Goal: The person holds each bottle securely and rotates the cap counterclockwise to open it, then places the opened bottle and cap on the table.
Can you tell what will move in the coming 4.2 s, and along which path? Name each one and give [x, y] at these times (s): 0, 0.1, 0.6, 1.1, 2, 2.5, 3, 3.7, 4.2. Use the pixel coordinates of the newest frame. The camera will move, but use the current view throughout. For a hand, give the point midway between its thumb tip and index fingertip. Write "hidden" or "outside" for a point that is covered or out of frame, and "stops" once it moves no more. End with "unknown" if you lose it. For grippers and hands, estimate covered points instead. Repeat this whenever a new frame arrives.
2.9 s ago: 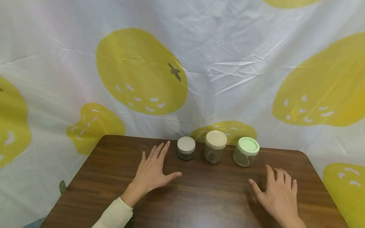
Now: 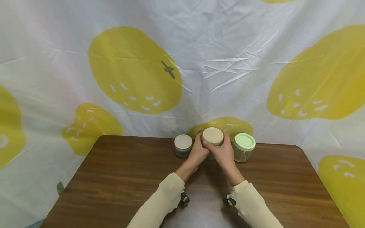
beige screw lid: [213, 136] [213, 135] [214, 135] [221, 129] [214, 141] [213, 144] [212, 147] [211, 150] [210, 152]
tall clear jar: [211, 149] [211, 149] [212, 148] [213, 142] [201, 147] [200, 148] [198, 149] [198, 151] [198, 153]
left hand: [209, 136] [209, 136] [212, 138] [218, 135] [209, 148] [208, 149] [205, 148] [205, 149] [204, 151]
right hand: [214, 134] [212, 134] [214, 133] [220, 128] [213, 141] [216, 135] [212, 137] [209, 142] [208, 145]

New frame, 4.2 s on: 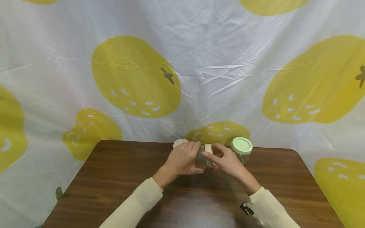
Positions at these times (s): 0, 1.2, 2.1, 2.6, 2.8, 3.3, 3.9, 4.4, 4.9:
right hand: [206, 149] [206, 154] [213, 153] [213, 157] [212, 156] [209, 153] [210, 154] [215, 154] [214, 156]

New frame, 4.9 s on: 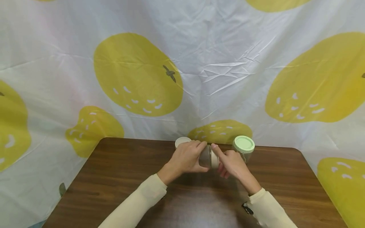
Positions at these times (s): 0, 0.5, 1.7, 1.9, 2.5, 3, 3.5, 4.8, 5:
beige screw lid: [214, 157] [214, 156] [215, 157] [214, 157] [214, 157] [215, 157] [216, 159] [219, 158] [222, 159]
right hand: [215, 155] [213, 154] [216, 155] [215, 153] [213, 152] [216, 147] [216, 155] [218, 155] [220, 156]

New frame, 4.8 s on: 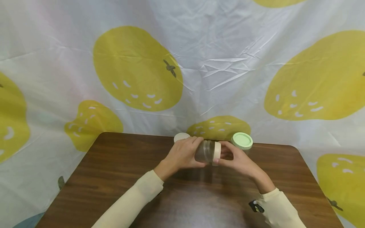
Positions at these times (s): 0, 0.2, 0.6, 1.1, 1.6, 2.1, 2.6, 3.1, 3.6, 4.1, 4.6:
beige screw lid: [217, 153] [220, 154] [221, 156] [221, 161] [216, 166] [213, 163] [214, 161] [212, 164] [212, 170] stops
tall clear jar: [201, 151] [202, 150] [203, 148] [205, 143] [207, 141] [210, 139] [213, 140] [213, 141] stops
left hand: [205, 151] [205, 149] [207, 146] [210, 140] [212, 135] [214, 133] [216, 133] [217, 134] [218, 136] [217, 136] [220, 143]
right hand: [216, 150] [218, 151] [220, 153] [221, 158] [217, 164] [214, 162] [216, 158] [214, 162] [216, 169] [215, 169] [232, 164]

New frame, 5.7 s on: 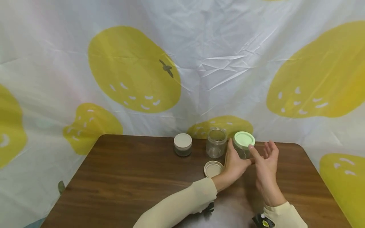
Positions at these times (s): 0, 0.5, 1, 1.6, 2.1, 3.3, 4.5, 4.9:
light green screw lid: [245, 140] [244, 140] [244, 139] [252, 139] [259, 137] [225, 162] [215, 169] [216, 170]
wide clear jar: [241, 151] [240, 151] [241, 150] [246, 148] [249, 145] [211, 166] [201, 169] [201, 170]
left hand: [241, 145] [236, 143] [239, 142] [246, 142] [248, 139] [217, 161] [208, 166] [208, 166]
right hand: [258, 141] [249, 139] [245, 138] [253, 137] [257, 135] [225, 160] [212, 160] [212, 161]

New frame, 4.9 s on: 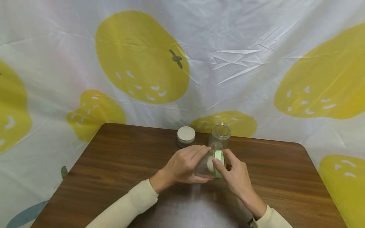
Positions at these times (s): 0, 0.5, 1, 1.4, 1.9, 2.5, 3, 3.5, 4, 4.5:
right hand: [216, 156] [216, 157] [216, 160] [216, 161] [218, 159] [226, 166] [222, 166] [220, 166] [218, 167] [226, 161]

